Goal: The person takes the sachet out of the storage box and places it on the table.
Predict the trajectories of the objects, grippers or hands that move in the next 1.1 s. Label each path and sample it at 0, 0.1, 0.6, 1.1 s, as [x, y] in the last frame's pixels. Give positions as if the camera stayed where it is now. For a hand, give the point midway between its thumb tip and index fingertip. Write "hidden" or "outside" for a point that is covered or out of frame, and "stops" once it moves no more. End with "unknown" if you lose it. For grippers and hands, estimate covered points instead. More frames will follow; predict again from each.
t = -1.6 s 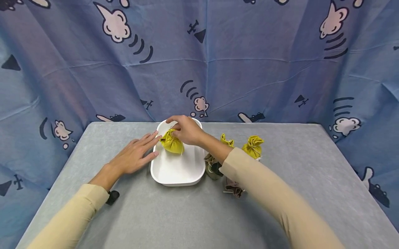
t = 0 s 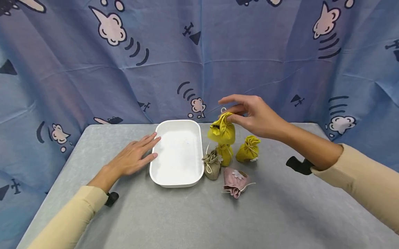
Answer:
yellow drawstring sachet: [223, 130] [228, 132] [248, 144] [258, 158]
right hand: [229, 113] [235, 114] [257, 126] [265, 142]

